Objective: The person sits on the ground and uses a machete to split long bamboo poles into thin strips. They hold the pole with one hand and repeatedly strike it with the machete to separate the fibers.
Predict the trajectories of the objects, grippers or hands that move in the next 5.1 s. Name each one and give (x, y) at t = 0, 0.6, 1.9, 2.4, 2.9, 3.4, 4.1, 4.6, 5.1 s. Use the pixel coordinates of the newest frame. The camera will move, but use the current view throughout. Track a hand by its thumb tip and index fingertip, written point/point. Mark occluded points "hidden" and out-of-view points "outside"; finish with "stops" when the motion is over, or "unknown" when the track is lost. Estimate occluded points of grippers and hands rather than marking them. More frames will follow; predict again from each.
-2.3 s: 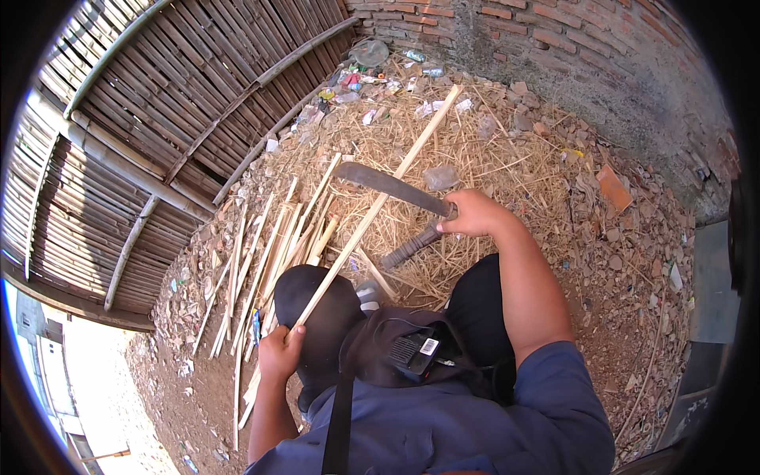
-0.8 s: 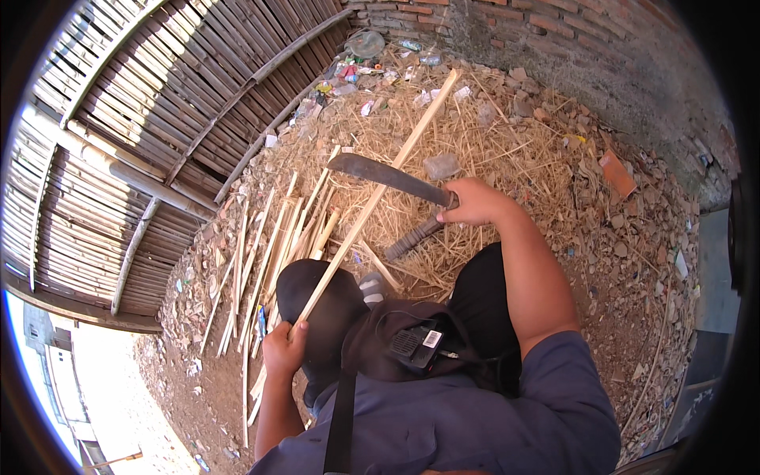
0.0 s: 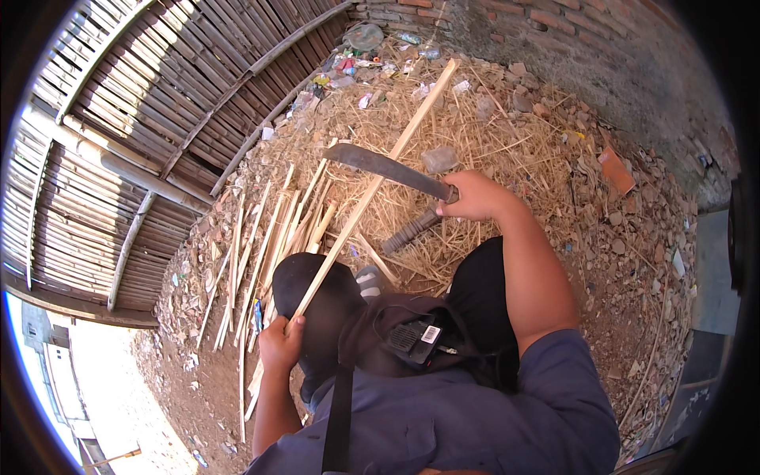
machete: (399, 172) (401, 171) (419, 151) (404, 168) (388, 193) (403, 164) (396, 176) stops
right hand: (441, 214)/(449, 200) (444, 211)/(452, 195) (451, 200)/(458, 186) (448, 210)/(454, 197) (438, 223)/(442, 207) (444, 210)/(451, 196) (441, 216)/(446, 200) stops

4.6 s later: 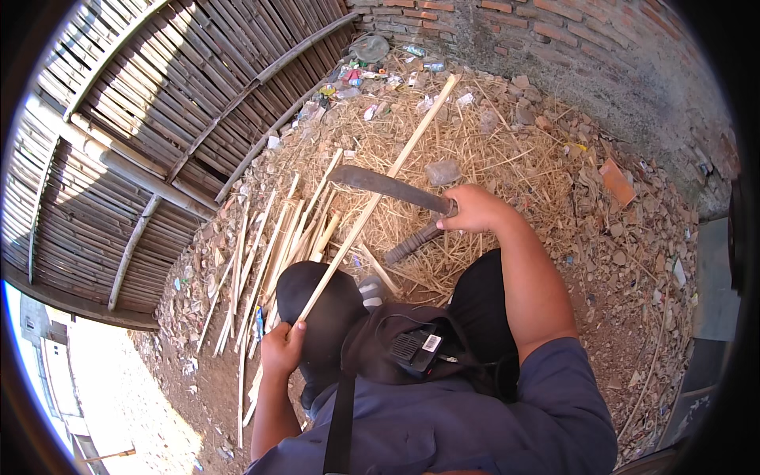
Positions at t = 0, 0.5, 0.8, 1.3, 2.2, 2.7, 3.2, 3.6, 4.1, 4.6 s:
machete: (398, 189) (397, 189) (384, 204) (379, 218) (401, 182) (416, 167) (406, 180) (393, 200) (414, 165) (407, 182)
right hand: (441, 229)/(447, 213) (441, 227)/(447, 214) (435, 235)/(442, 219) (434, 242)/(440, 225) (441, 224)/(448, 213) (448, 213)/(454, 202) (444, 222)/(452, 210) (438, 231)/(444, 218) (447, 216)/(455, 204) (446, 223)/(453, 209)

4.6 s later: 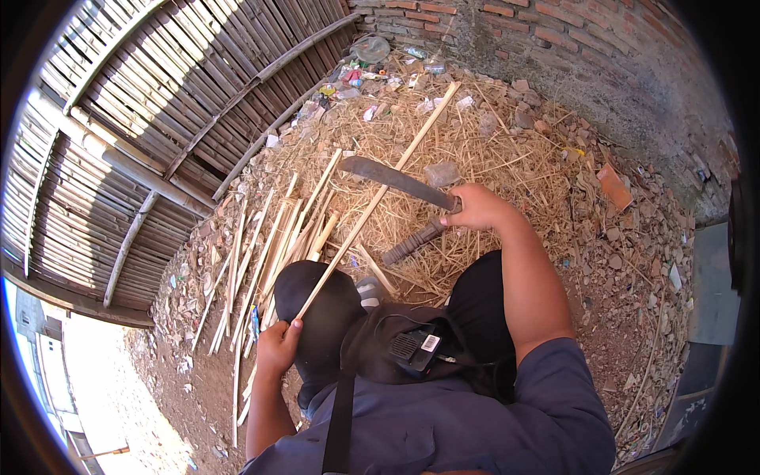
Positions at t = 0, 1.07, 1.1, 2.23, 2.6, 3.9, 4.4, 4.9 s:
machete: (406, 183) (405, 181) (416, 170) (392, 199) (408, 173) (392, 198) stops

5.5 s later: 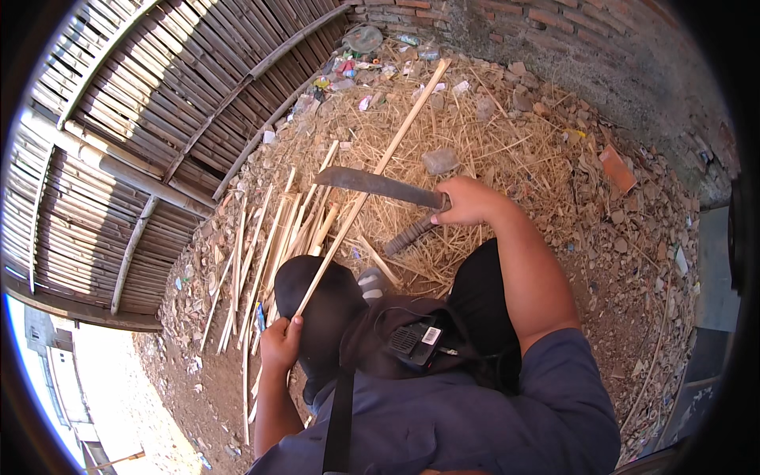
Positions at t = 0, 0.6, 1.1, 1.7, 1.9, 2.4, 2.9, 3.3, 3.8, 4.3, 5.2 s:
machete: (386, 186) (388, 189) (387, 188) (388, 188) (393, 181) (411, 158) (402, 173) (383, 210) (378, 212) (379, 205) (407, 164)
right hand: (437, 223)/(440, 205) (436, 225)/(439, 203) (437, 224)/(439, 202) (437, 225)/(440, 202) (440, 220)/(444, 200) (447, 206)/(458, 192) (447, 208)/(454, 193) (433, 232)/(442, 216) (432, 230)/(438, 214) (430, 229)/(436, 214) (443, 209)/(453, 197)

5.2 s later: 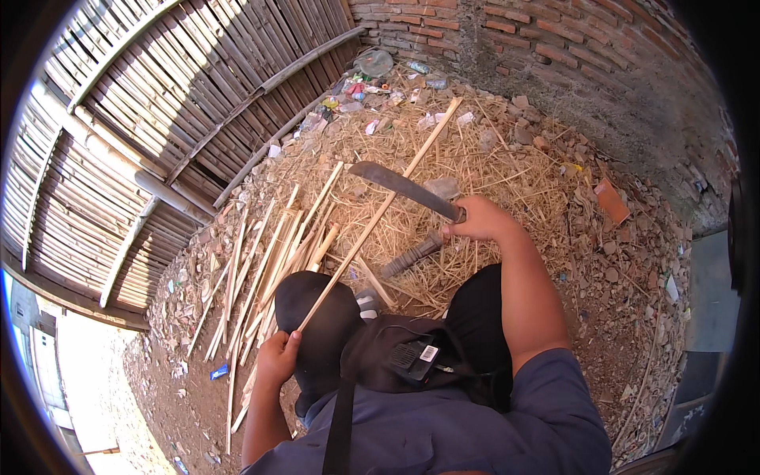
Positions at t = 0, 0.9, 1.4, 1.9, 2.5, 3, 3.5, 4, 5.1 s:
machete: (412, 190) (385, 227) (400, 204) (419, 181) (420, 181) (404, 203) stops
right hand: (444, 236)/(454, 225) (434, 253)/(440, 237) (441, 243)/(449, 230) (445, 229)/(454, 219) (447, 228)/(456, 218) (443, 241)/(450, 229) stops

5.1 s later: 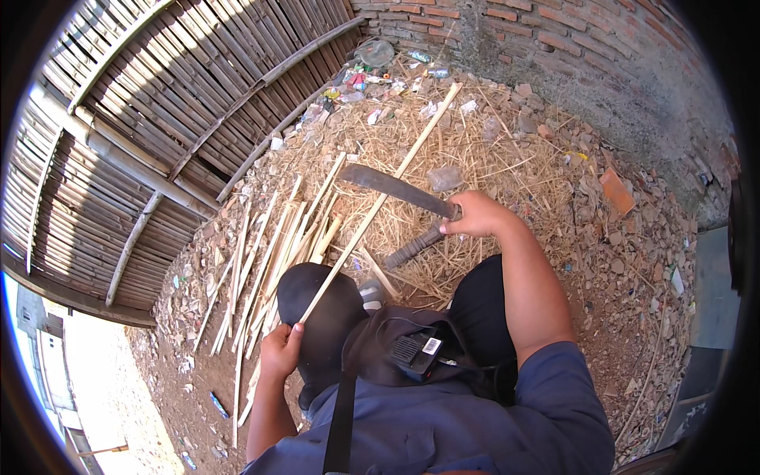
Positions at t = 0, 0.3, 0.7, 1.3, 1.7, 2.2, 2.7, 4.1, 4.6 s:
machete: (405, 191) (405, 191) (406, 191) (405, 191) (405, 191) (389, 214) (392, 211) (423, 171) (391, 213)
right hand: (444, 232)/(452, 218) (444, 232)/(451, 218) (444, 232)/(451, 217) (443, 232)/(449, 216) (441, 233)/(448, 218) (437, 238)/(443, 221) (439, 239)/(446, 223) (453, 218)/(457, 205) (439, 240)/(444, 226)

